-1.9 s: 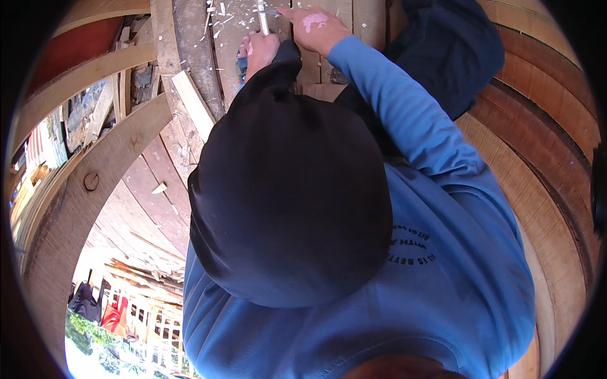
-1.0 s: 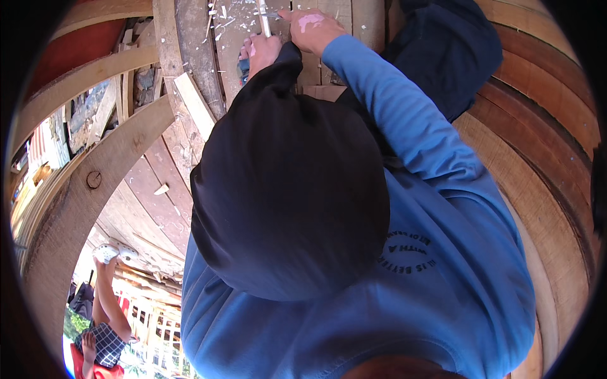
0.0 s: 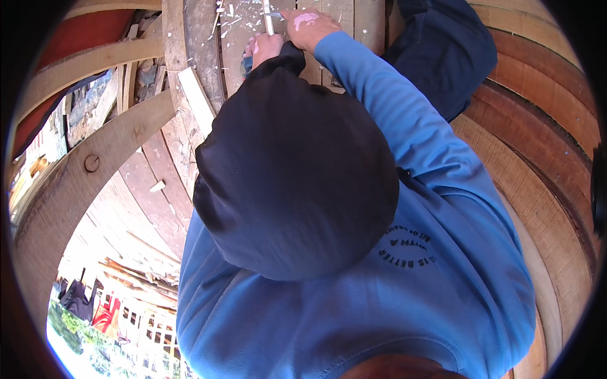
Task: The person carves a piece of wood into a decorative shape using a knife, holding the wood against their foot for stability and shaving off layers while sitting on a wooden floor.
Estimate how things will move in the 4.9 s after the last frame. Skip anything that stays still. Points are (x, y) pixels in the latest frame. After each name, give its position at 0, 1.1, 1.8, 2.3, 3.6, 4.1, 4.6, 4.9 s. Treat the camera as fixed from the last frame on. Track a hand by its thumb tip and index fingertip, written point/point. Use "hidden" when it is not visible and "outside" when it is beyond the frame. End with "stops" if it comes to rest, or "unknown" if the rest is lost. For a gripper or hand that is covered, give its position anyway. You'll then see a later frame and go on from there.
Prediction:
notched pale wood piece: (267, 11) (274, 9) (273, 11) (274, 14) (275, 8) (250, 1) outside outside
carving knife with wooden handle: (277, 14) (280, 11) (282, 13) (283, 13) (281, 12) (319, 17) (318, 8) outside
left hand: (278, 38)/(274, 38) (285, 42)/(278, 41) (283, 42)/(277, 41) (282, 42)/(275, 41) (283, 42)/(277, 41) (274, 18)/(255, 30) (266, 12)/(254, 18) (270, 12)/(257, 13)
right hand: (292, 24)/(291, 19) (304, 18)/(286, 7) (305, 21)/(288, 9) (301, 22)/(295, 18) (301, 21)/(289, 11) (318, 22)/(317, 7) (316, 20)/(318, 5) outside

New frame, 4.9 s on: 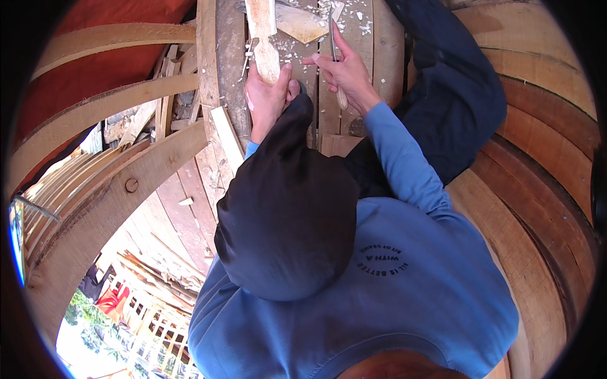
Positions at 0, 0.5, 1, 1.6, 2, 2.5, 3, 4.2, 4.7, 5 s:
notched pale wood piece: (264, 36) (273, 39) (269, 41) (273, 43) (279, 42) (280, 43) (281, 43) (308, 59) stops
carving knife with wooden handle: (334, 47) (298, 35) (311, 35) (305, 36) (309, 37) (322, 41) (322, 41) (315, 70) stops
left hand: (289, 66)/(278, 65) (293, 70)/(281, 62) (295, 73)/(289, 64) (297, 74)/(291, 70) (300, 75)/(292, 70) (299, 74)/(286, 69) (300, 74)/(287, 72) (317, 88)/(313, 90) stops
right hand: (316, 56)/(334, 26) (276, 45)/(299, 7) (293, 52)/(313, 12) (290, 57)/(303, 15) (294, 57)/(307, 15) (309, 52)/(321, 24) (313, 51)/(321, 26) (338, 81)/(319, 65) stops

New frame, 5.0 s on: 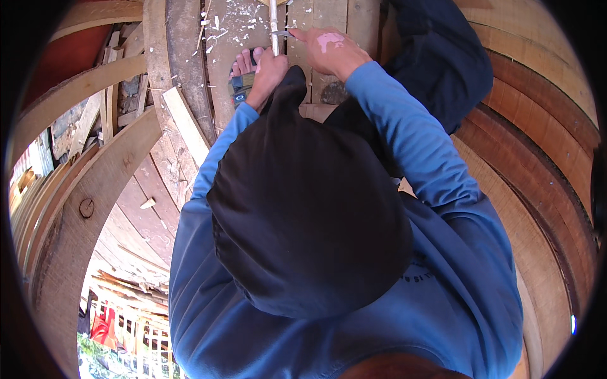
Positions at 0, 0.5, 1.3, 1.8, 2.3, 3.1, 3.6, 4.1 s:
right hand: (310, 41)/(291, 29) (312, 46)/(290, 33) (291, 35)/(285, 28) (296, 38)/(300, 41) (303, 38)/(296, 32) (296, 34)/(304, 40) (296, 34)/(304, 38) (303, 39)/(302, 38)

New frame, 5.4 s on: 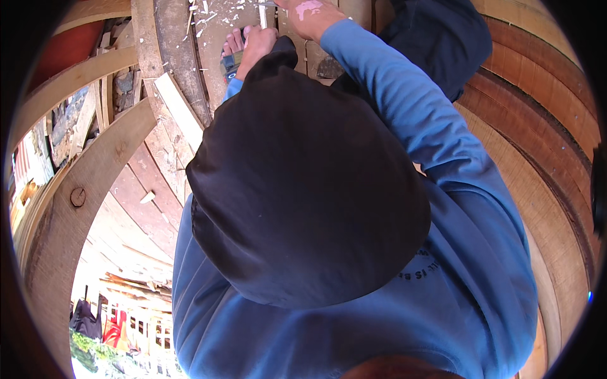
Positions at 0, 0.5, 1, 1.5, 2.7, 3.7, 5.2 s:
notched pale wood piece: (263, 10) (263, 13) (267, 14) (263, 11) (263, 12) (259, 9) outside
carving knife with wooden handle: (270, 3) (271, 9) (273, 8) (270, 6) (269, 6) (269, 7) outside
left hand: (276, 42)/(274, 41) (272, 40)/(268, 41) (274, 39)/(274, 39) (275, 41)/(270, 37) (276, 42)/(270, 38) (273, 43)/(271, 40) (276, 2)/(256, 7)
right hand: (285, 10)/(289, 12) (288, 12)/(295, 16) (289, 15)/(297, 14) (288, 12)/(290, 14) (284, 8)/(288, 11) (292, 18)/(275, 4) (289, 8)/outside

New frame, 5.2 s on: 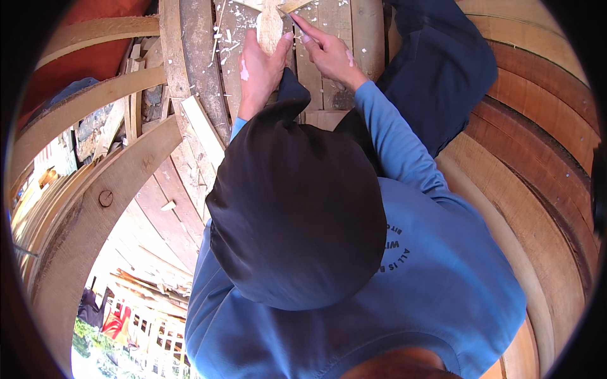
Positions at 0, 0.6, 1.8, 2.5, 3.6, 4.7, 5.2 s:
notched pale wood piece: (270, 18) outside outside outside outside outside outside
carving knife with wooden handle: (287, 16) (284, 0) outside outside outside outside outside
left hand: (291, 35)/(273, 39) (273, 20)/(254, 25) (280, 25)/(265, 14) (282, 8)/(278, 9) (278, 9)/(271, 7) (286, 43)/(285, 29) (287, 41)/(282, 27)
right hand: (304, 40)/(294, 17) (301, 30)/(287, 4) (294, 13)/outside (284, 14)/outside (271, 25)/outside (311, 19)/outside (302, 30)/outside

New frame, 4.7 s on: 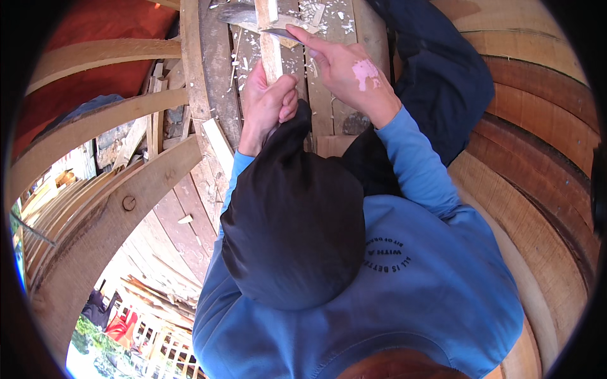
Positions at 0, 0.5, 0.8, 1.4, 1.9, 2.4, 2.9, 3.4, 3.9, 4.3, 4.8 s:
notched pale wood piece: (269, 34) (267, 35) (266, 37) (256, 34) (256, 30) (260, 30) (260, 31) (254, 33) (250, 38) (251, 42) (259, 45)
carving knife with wooden handle: (284, 33) (279, 29) (278, 27) (281, 33) (276, 27) (280, 25) (277, 26) (278, 39) (279, 51) stops
left hand: (294, 76)/(293, 62) (295, 74)/(290, 61) (297, 68)/(291, 56) (293, 64)/(279, 53) (291, 71)/(283, 57) (291, 74)/(288, 58) (294, 64)/(290, 60) (284, 80)/(280, 61) (279, 80)/(274, 61) (278, 86)/(276, 65) (283, 89)/(280, 77)
right hand: (315, 53)/(290, 26) (308, 63)/(291, 25) (299, 54)/(286, 21) (306, 58)/(285, 31) (309, 53)/(285, 21) (313, 54)/(291, 19) (294, 58)/(286, 21) (315, 63)/(288, 34) (319, 73)/(287, 43) (331, 91)/(301, 54) (319, 89)/(300, 56)

